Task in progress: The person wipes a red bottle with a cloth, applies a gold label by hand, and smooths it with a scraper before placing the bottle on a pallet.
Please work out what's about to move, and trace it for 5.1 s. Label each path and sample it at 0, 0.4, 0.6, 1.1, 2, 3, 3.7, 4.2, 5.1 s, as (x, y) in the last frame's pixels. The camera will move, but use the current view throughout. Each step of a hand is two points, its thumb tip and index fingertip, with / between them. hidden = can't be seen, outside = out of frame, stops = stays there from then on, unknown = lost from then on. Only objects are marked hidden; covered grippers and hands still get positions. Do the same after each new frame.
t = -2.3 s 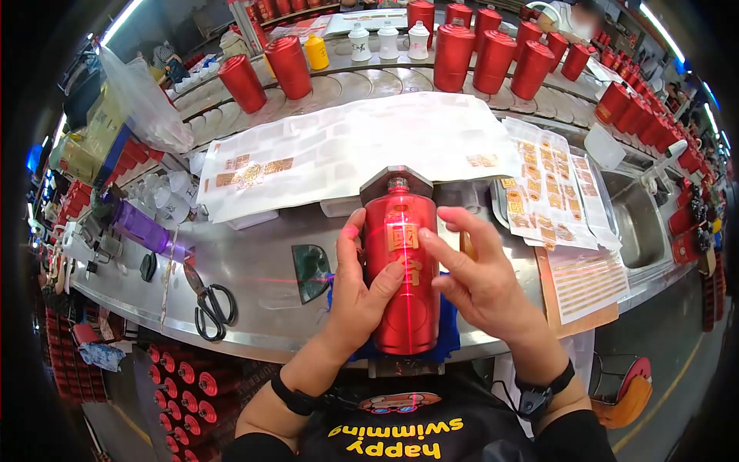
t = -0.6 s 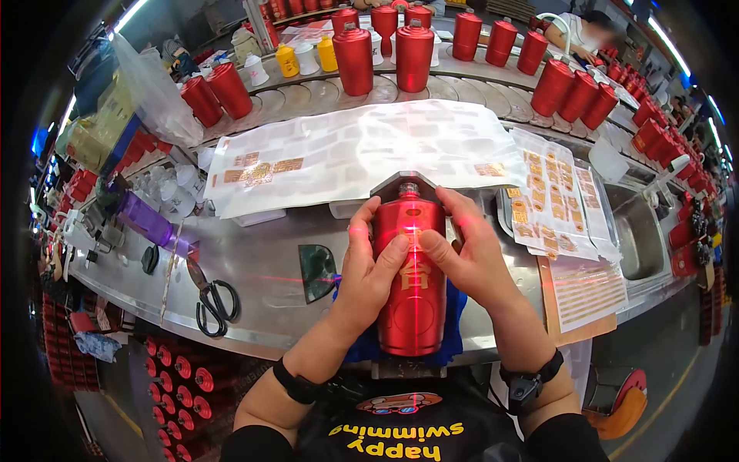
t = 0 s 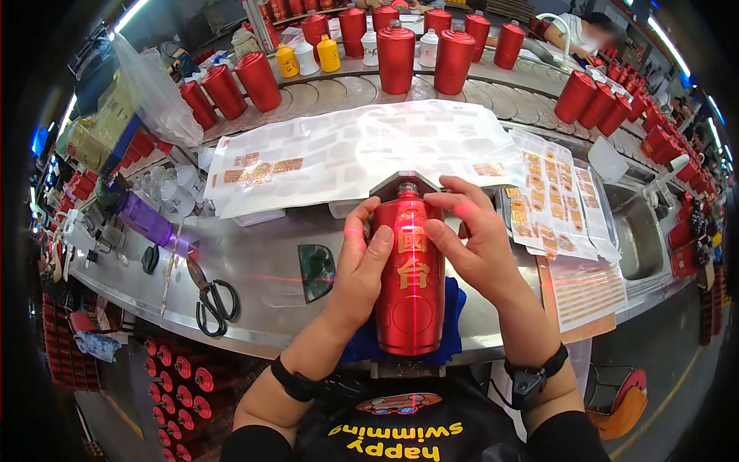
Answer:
yellow plastic scraper: hidden hidden hidden (484, 242) (462, 247) hidden (485, 285) (473, 277) (467, 290)
left hand: (389, 231)/(378, 202) (407, 244)/(377, 203) (404, 241)/(377, 204) (409, 227)/(387, 200) (417, 226)/(402, 196) (398, 239)/(378, 207) (412, 261)/(376, 211) (414, 246)/(378, 200) (418, 242)/(383, 187)
right hand: (427, 228)/(431, 201) (431, 209)/(435, 205) (437, 205)/(436, 199) (484, 209)/(476, 178) (451, 211)/(441, 204) (460, 267)/(437, 237) (485, 263)/(480, 238) (478, 268)/(475, 232) (468, 262)/(467, 255)

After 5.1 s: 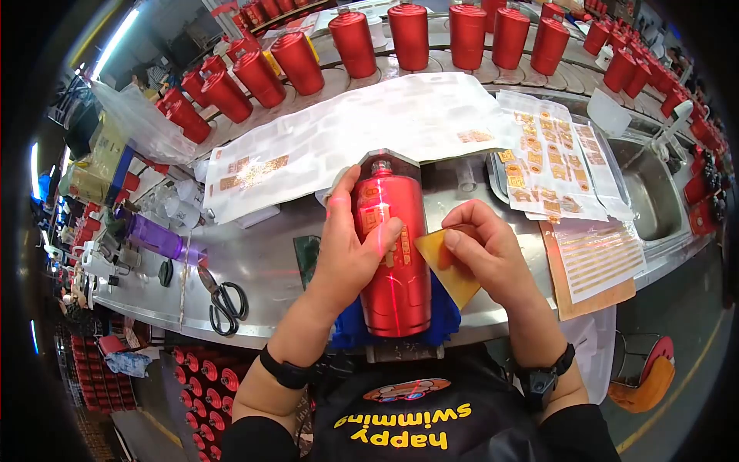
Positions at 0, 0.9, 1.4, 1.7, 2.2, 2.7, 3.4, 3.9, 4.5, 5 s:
yellow plastic scraper: (449, 264) (445, 263) (441, 252) (443, 261) (456, 279) (449, 246) (456, 237) (450, 206) (432, 195) (450, 216)
right hand: (445, 234)/(446, 227) (438, 232)/(438, 222) (436, 219)/(436, 211) (439, 228)/(439, 221) (450, 251)/(448, 240) (444, 244)/(452, 223) (446, 220)/(452, 212) (432, 183)/(436, 182) (417, 173)/(417, 168) (441, 195)/(447, 188)

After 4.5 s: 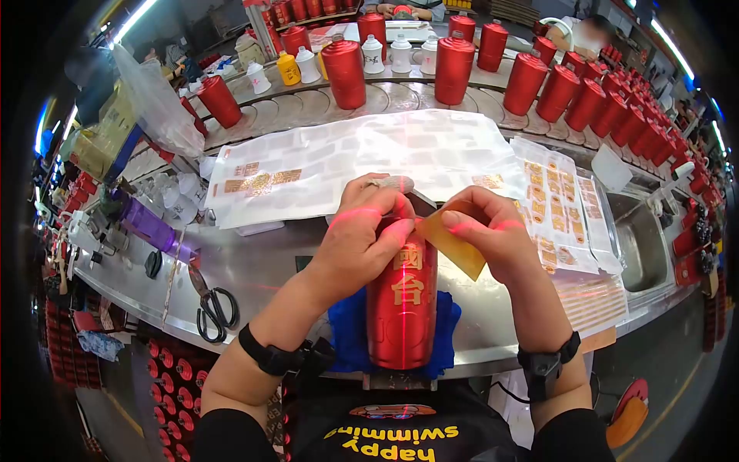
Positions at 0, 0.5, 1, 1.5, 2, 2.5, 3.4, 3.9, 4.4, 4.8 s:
yellow plastic scraper: (454, 243) (468, 265) (437, 218) (467, 229) (413, 216) (446, 253) (495, 310) hidden hidden hidden
left hand: (404, 227)/(408, 212) (399, 235)/(408, 202) (389, 259)/(378, 208) (413, 288)/(418, 224) (413, 367)/(371, 286) (412, 367)/(361, 287) (425, 283)/(443, 245) (287, 251)/(291, 232) (240, 199)/(236, 187) (241, 192)/(234, 179)
right hand: (444, 220)/(442, 214) (463, 245)/(468, 238) (428, 201)/(430, 195) (462, 206)/(462, 202) (411, 219)/(415, 211) (413, 277)/(415, 262) (502, 293)/(500, 273) (542, 244)/(527, 228) (527, 243)/(512, 223) (522, 241)/(508, 222)

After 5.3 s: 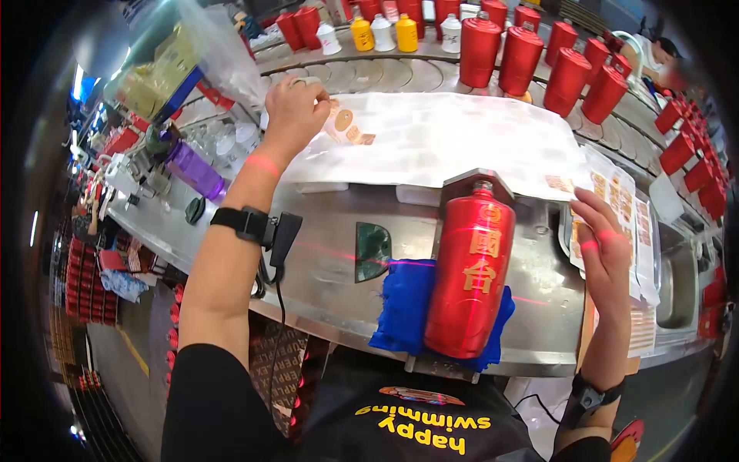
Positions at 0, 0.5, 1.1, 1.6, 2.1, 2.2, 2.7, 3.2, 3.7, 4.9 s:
gold label strip with round emblem: (344, 120) (535, 149) (557, 197) (551, 245) (553, 213) (544, 193) (490, 135) (511, 137) (476, 324) (467, 315)
left hand: (324, 106)/(321, 103) (510, 141)/(524, 115) (527, 173)/(518, 146) (556, 319)/(542, 230) (488, 162)/(468, 157) (473, 136)/(462, 135) (410, 85)/(408, 93) (465, 120)/(464, 82) (435, 324)/(435, 324) (432, 303)/(427, 309)
right hand: (584, 230)/(575, 207) (520, 162)/(526, 151) (559, 239)/(571, 233) (569, 242)/(575, 233) (571, 243)/(577, 248) (579, 227)/(579, 234) (540, 140)/(543, 131) (538, 108)/(550, 102) (563, 335)/(579, 331) (517, 320)/(519, 329)

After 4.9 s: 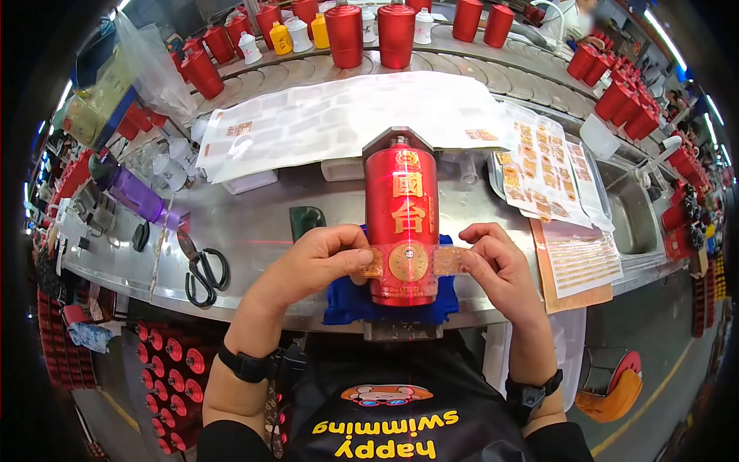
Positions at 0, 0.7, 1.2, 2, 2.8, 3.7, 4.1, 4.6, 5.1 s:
gold label strip with round emblem: (409, 261) (408, 260) (408, 260) (408, 259) (409, 259) (433, 257) stops
left hand: (370, 255)/(368, 265) (373, 256)/(369, 265) (374, 255)/(368, 265) (400, 274)/(361, 212) (398, 279)/(364, 214) (385, 251)/(366, 207) (407, 249)/(363, 195) (407, 251)/(365, 199) (411, 255)/(364, 199)
right hand: (463, 257)/(469, 268) (457, 256)/(463, 265) (450, 256)/(457, 263) (441, 312)/(430, 277) (441, 313)/(429, 283) (438, 302)/(429, 259) stops

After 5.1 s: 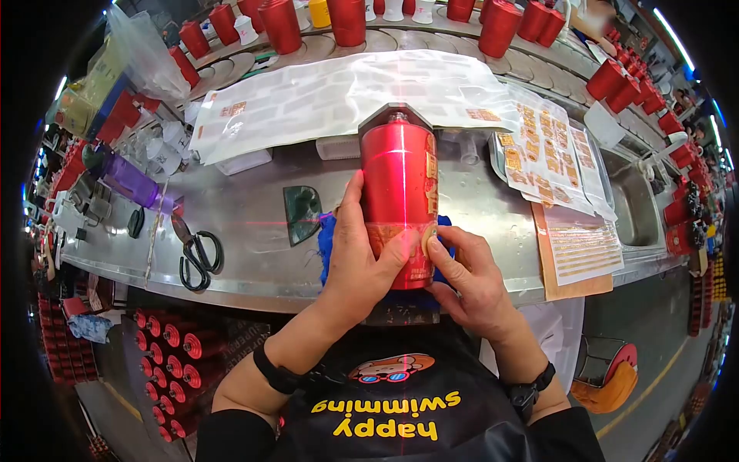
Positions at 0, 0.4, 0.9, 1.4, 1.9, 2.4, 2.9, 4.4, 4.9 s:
gold label strip with round emblem: (428, 239) (428, 239) (429, 239) (429, 239) (430, 237) (429, 238) (429, 238) (400, 241) (371, 239)
right hand: (436, 285)/(426, 241) (436, 285)/(426, 241) (436, 285)/(428, 241) (436, 286)/(426, 241) (428, 283)/(414, 244) (430, 288)/(416, 243) (429, 286)/(413, 244) (430, 289)/(421, 246) (456, 252)/(449, 204)

